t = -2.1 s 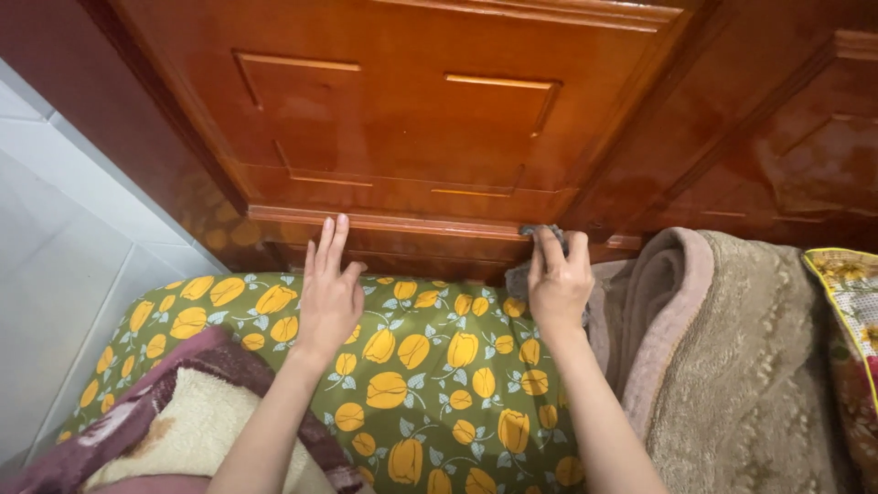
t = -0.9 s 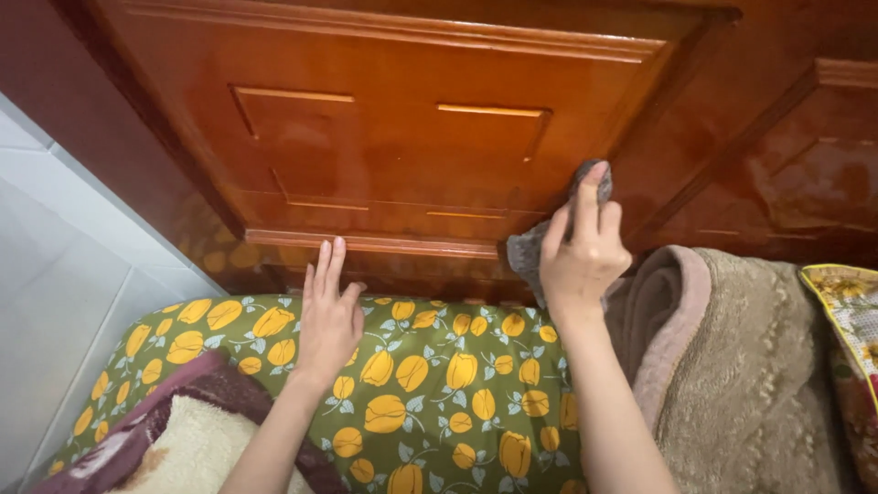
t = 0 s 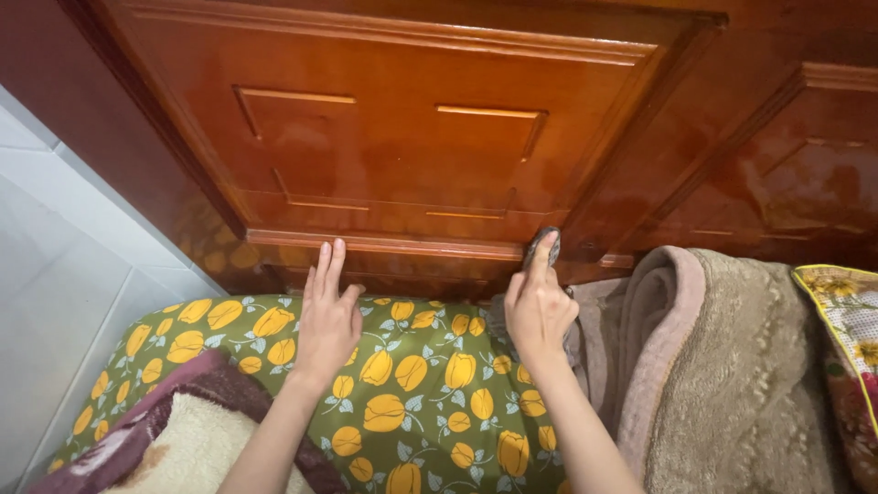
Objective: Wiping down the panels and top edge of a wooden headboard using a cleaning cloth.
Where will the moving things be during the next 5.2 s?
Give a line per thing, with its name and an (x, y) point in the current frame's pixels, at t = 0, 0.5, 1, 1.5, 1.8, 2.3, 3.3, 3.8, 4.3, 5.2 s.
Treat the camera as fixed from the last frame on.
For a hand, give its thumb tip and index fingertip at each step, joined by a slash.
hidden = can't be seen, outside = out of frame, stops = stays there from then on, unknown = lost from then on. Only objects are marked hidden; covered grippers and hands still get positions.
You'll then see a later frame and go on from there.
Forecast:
gray cleaning cloth: (523, 285) (513, 300) (511, 297) (483, 297) (508, 300) (494, 299) (446, 301) (503, 308) (533, 287) (453, 321)
right hand: (526, 274)/(552, 234) (526, 275)/(541, 252) (526, 267)/(527, 257) (489, 263)/(486, 255) (518, 270)/(519, 258) (504, 268)/(505, 257) (448, 273)/(441, 254) (514, 278)/(504, 258) (542, 293)/(544, 256) (454, 291)/(462, 250)

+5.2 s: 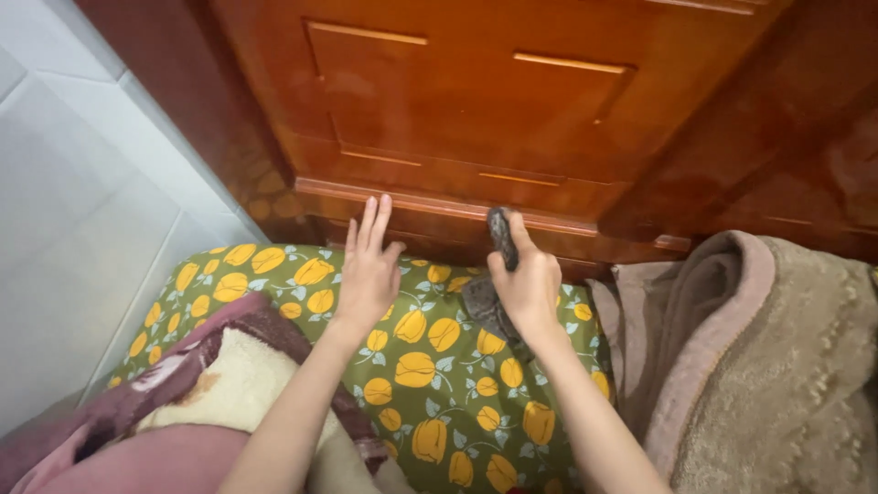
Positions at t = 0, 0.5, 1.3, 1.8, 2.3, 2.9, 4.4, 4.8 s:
gray cleaning cloth: (491, 288) (442, 280) (491, 237) (536, 276) (578, 261) (538, 243) (410, 304) (391, 286)
left hand: (389, 263)/(402, 253) (396, 264)/(405, 246) (392, 264)/(403, 247) (392, 264)/(402, 248) (389, 264)/(402, 251) (391, 264)/(403, 252) (427, 251)/(419, 255) (380, 224)/(371, 239)
right hand: (495, 258)/(507, 217) (437, 250)/(435, 201) (494, 261)/(499, 213) (546, 270)/(551, 223) (580, 274)/(595, 231) (510, 260)/(552, 226) (481, 284)/(474, 282) (481, 299)/(470, 287)

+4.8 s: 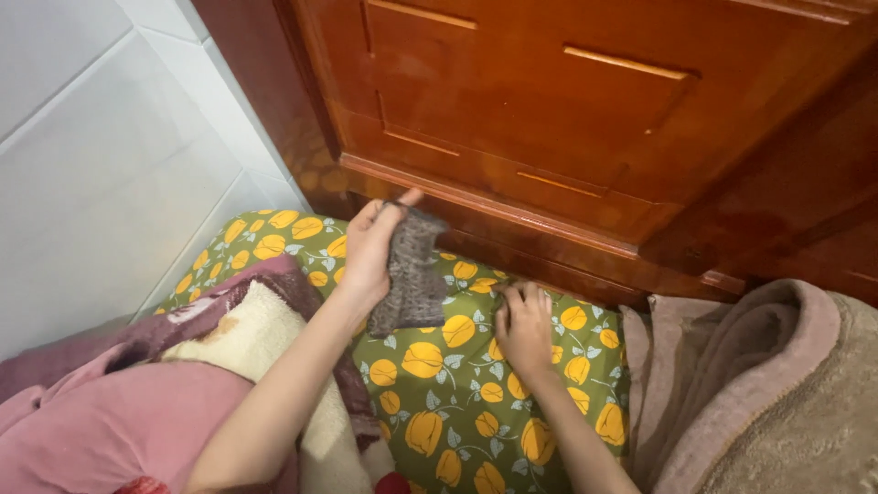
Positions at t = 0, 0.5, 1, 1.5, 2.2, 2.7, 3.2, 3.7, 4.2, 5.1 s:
gray cleaning cloth: (412, 274) (427, 254) (419, 246) (416, 230) (412, 241) (405, 240) (391, 251) (371, 243) (370, 249) (366, 242)
left hand: (411, 211)/(400, 225) (468, 230)/(471, 205) (460, 215)/(474, 206) (466, 221)/(481, 207) (446, 208)/(458, 198) (419, 195)/(425, 187) (370, 186)/(373, 170) (332, 178)/(339, 153) (348, 177)/(345, 163) (395, 196)/(395, 175)

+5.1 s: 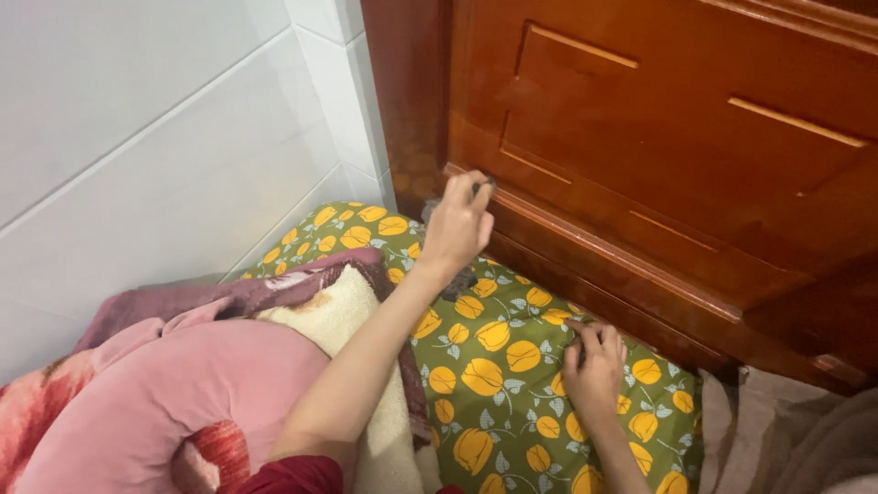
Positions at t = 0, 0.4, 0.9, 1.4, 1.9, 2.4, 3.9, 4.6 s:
gray cleaning cloth: (447, 246) (442, 244) (444, 247) (453, 250) (448, 252) (451, 248) (474, 229) (451, 215)
left hand: (484, 207)/(489, 187) (433, 172)/(439, 163) (452, 194)/(472, 175) (456, 182)/(468, 166) (445, 195)/(470, 175) (464, 196)/(477, 181) (497, 196)/(509, 186) (509, 201)/(514, 198)

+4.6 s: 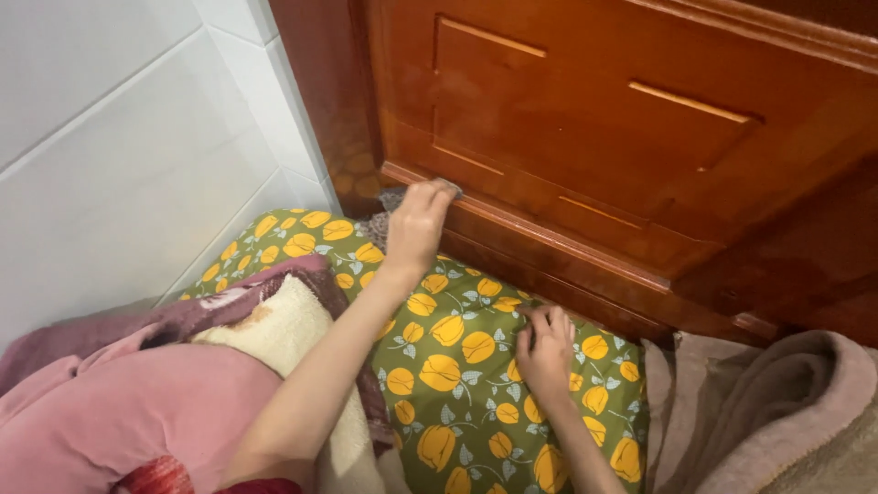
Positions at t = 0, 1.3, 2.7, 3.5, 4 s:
gray cleaning cloth: (392, 215) (393, 227) (510, 282) (549, 339) (848, 219)
left hand: (449, 197)/(453, 193) (417, 189)/(425, 183) (514, 252)/(528, 224) (529, 271)/(535, 234) (510, 286)/(544, 226)
right hand: (527, 331)/(519, 316) (528, 334)/(520, 318) (527, 298)/(544, 274) (555, 295)/(561, 278) outside

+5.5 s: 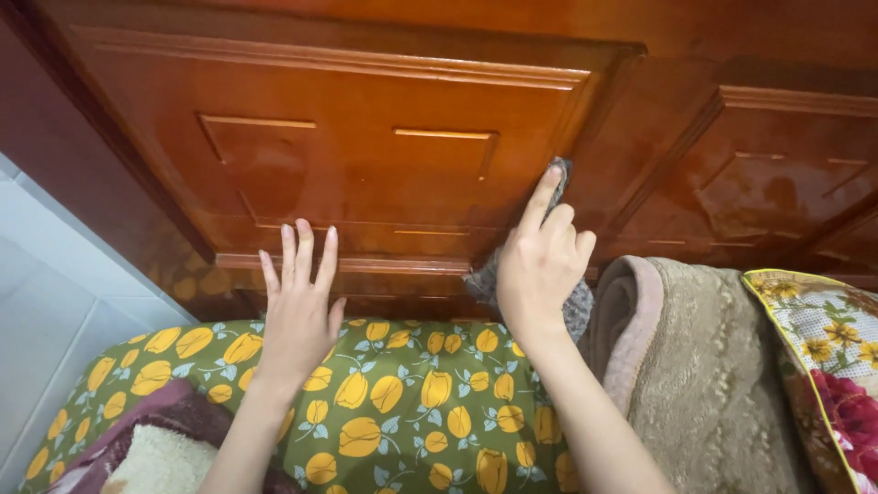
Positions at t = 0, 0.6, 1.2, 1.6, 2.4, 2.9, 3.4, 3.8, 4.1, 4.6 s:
gray cleaning cloth: (523, 254) (516, 247) (503, 283) (490, 307) (505, 262) (497, 284) (534, 285) (511, 251) (500, 276) (484, 319)
right hand: (548, 222)/(554, 165) (570, 208)/(562, 153) (536, 255)/(528, 212) (518, 277)/(517, 235) (528, 221)/(541, 174) (518, 261)/(520, 217) (585, 236)/(594, 182) (533, 226)/(537, 176) (524, 249)/(529, 201) (518, 274)/(518, 233)

